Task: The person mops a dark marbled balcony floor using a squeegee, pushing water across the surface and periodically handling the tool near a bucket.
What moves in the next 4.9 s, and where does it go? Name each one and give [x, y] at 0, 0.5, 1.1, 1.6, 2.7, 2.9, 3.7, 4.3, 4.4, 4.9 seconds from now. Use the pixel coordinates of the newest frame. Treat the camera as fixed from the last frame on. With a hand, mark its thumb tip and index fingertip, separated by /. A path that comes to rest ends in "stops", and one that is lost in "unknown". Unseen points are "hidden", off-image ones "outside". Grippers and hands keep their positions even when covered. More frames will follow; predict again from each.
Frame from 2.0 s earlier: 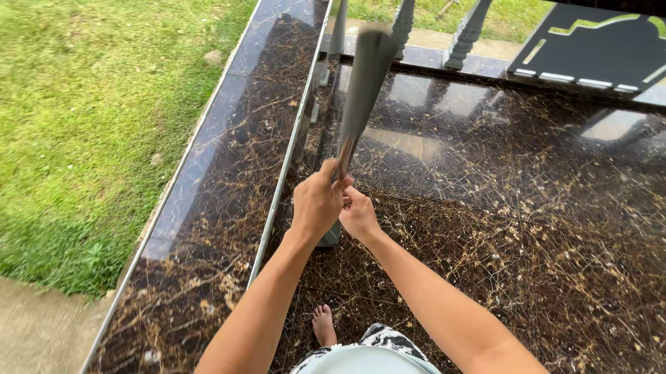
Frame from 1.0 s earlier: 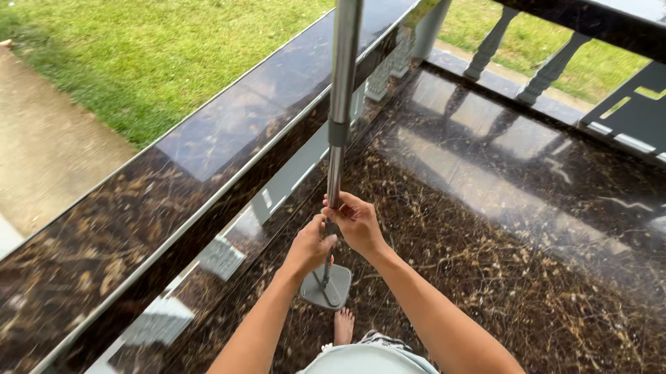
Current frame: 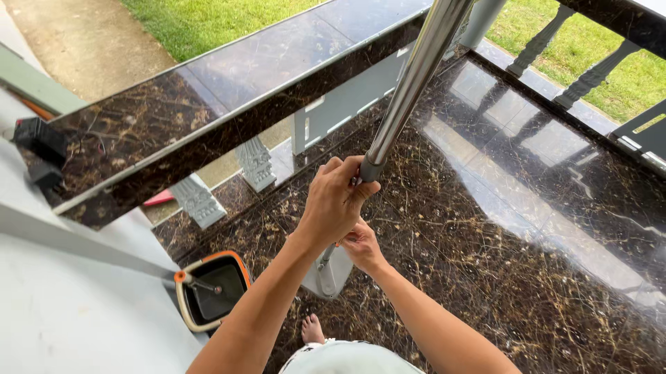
flat mop with steel pole and grey head: [367, 175] [391, 245] [284, 209] [190, 202] [155, 216] [157, 217] [163, 230] [173, 240] [175, 250] [112, 243]
left hand: [378, 185]/[369, 169] [419, 273]/[412, 261] [300, 220]/[293, 208] [196, 199]/[183, 189] [163, 222]/[150, 218] [166, 221]/[155, 218] [172, 238]/[160, 238] [180, 249]/[173, 248] [183, 261]/[177, 257] [117, 236]/[113, 241]
right hand: [334, 237]/[333, 232] [358, 298]/[359, 296] [287, 267]/[289, 264] [199, 230]/[203, 232] [174, 255]/[174, 256] [175, 255]/[175, 255] [188, 269]/[187, 268] [191, 277]/[188, 275] [189, 280]/[185, 276] [137, 278]/[137, 277]

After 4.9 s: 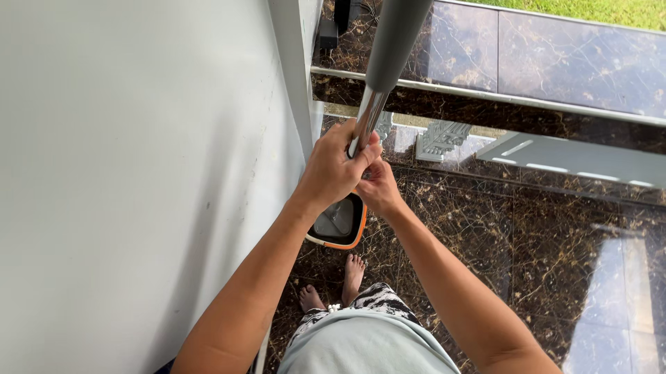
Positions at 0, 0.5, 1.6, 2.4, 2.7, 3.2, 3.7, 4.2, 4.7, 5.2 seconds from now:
flat mop with steel pole and grey head: [358, 143] [376, 125] [396, 118] [421, 98] [398, 92] [382, 132] [454, 91] [449, 129] [415, 156] [446, 91]
left hand: [379, 148]/[370, 148] [394, 137]/[385, 134] [410, 122]/[406, 113] [458, 81]/[447, 81] [435, 60]/[415, 78] [411, 112]/[399, 123] [505, 87]/[476, 88] [506, 122]/[486, 130] [454, 146]/[439, 153] [501, 65]/[483, 74]
right hand: [343, 174]/[342, 172] [356, 170]/[354, 169] [377, 154]/[375, 151] [378, 128]/[389, 113] [352, 138]/[360, 123] [351, 164]/[356, 148] [382, 143]/[387, 124] [384, 160]/[384, 156] [374, 173]/[378, 165] [387, 128]/[387, 125]

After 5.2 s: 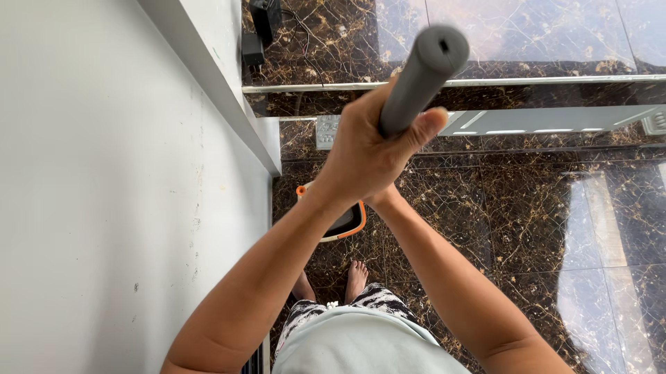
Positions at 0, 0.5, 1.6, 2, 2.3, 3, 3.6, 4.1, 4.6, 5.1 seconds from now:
flat mop with steel pole and grey head: [391, 127] [381, 171] [394, 141] [377, 174] [384, 164] [364, 190] [381, 168] [390, 166] [368, 176] [365, 169]
left hand: [444, 125]/[427, 123] [420, 174]/[414, 172] [424, 160]/[408, 147] [349, 183]/[356, 156] [372, 210]/[364, 198] [370, 201]/[367, 189] [386, 191]/[386, 175] [394, 187]/[392, 176] [374, 188]/[369, 177] [378, 188]/[368, 185]
right hand: [338, 162]/[338, 155] [335, 183]/[337, 182] [354, 198]/[357, 197] [361, 199]/[362, 188] [373, 193]/[381, 180] [379, 210]/[376, 191] [356, 209]/[359, 199] [350, 209]/[351, 204] [347, 194]/[352, 191] [352, 196]/[354, 197]

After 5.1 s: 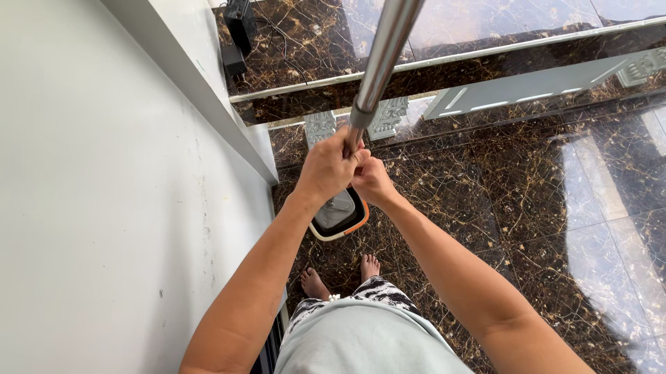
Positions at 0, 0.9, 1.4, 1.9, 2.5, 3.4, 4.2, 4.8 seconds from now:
flat mop with steel pole and grey head: [353, 140] [359, 155] [377, 146] [383, 141] [385, 135] [383, 127] [528, 122] [659, 172]
left hand: [366, 152]/[356, 151] [369, 161]/[366, 152] [395, 156]/[391, 143] [403, 148]/[394, 137] [406, 140]/[395, 133] [404, 130]/[400, 120] [583, 129]/[576, 120] outside
right hand: [345, 171]/[347, 172] [344, 180]/[350, 175] [337, 172]/[344, 155] [344, 166]/[353, 150] [349, 159]/[356, 144] [344, 156]/[351, 143] [448, 169]/[450, 171] [608, 184]/[616, 169]

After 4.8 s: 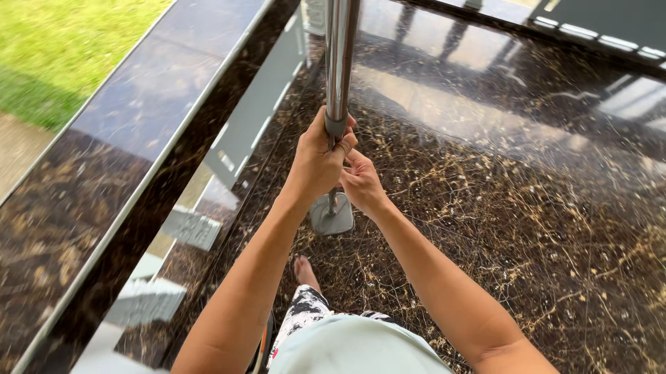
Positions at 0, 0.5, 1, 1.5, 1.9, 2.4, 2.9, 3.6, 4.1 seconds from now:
flat mop with steel pole and grey head: [335, 137] [356, 48] [366, 2] [355, 1] [342, 24] [336, 0] outside outside outside
left hand: [353, 135]/[348, 123] [372, 23]/[370, 12] outside [352, 7]/outside [337, 47]/[341, 42] [339, 18]/[340, 11] outside outside outside
right hand: [330, 160]/[325, 145] [346, 95]/[345, 85] [353, 57]/[354, 50] [351, 15]/[352, 8] [338, 53]/[341, 44] [335, 25]/[335, 21] outside outside outside/[322, 2]

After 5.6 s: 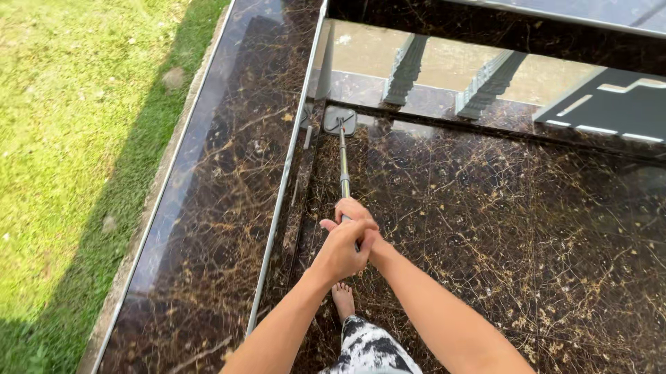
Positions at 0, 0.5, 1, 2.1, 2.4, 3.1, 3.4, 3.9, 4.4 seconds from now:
flat mop with steel pole and grey head: [346, 185] [355, 247] [377, 323] [390, 161] [401, 200] [448, 303] [444, 256] [439, 183] [447, 203]
left hand: [371, 238]/[374, 228] [380, 303]/[381, 290] outside [415, 202]/[416, 194] [429, 245]/[430, 236] [502, 365]/[501, 352] [488, 315]/[493, 304] [477, 231]/[482, 214] [484, 245]/[484, 235]
right hand: [324, 225]/[343, 220] [331, 271]/[350, 272] [349, 328]/[366, 338] [370, 194]/[386, 194] [376, 231]/[394, 231] [416, 321]/[433, 328] [414, 279]/[431, 285] [413, 218]/[431, 213] [419, 237]/[438, 232]

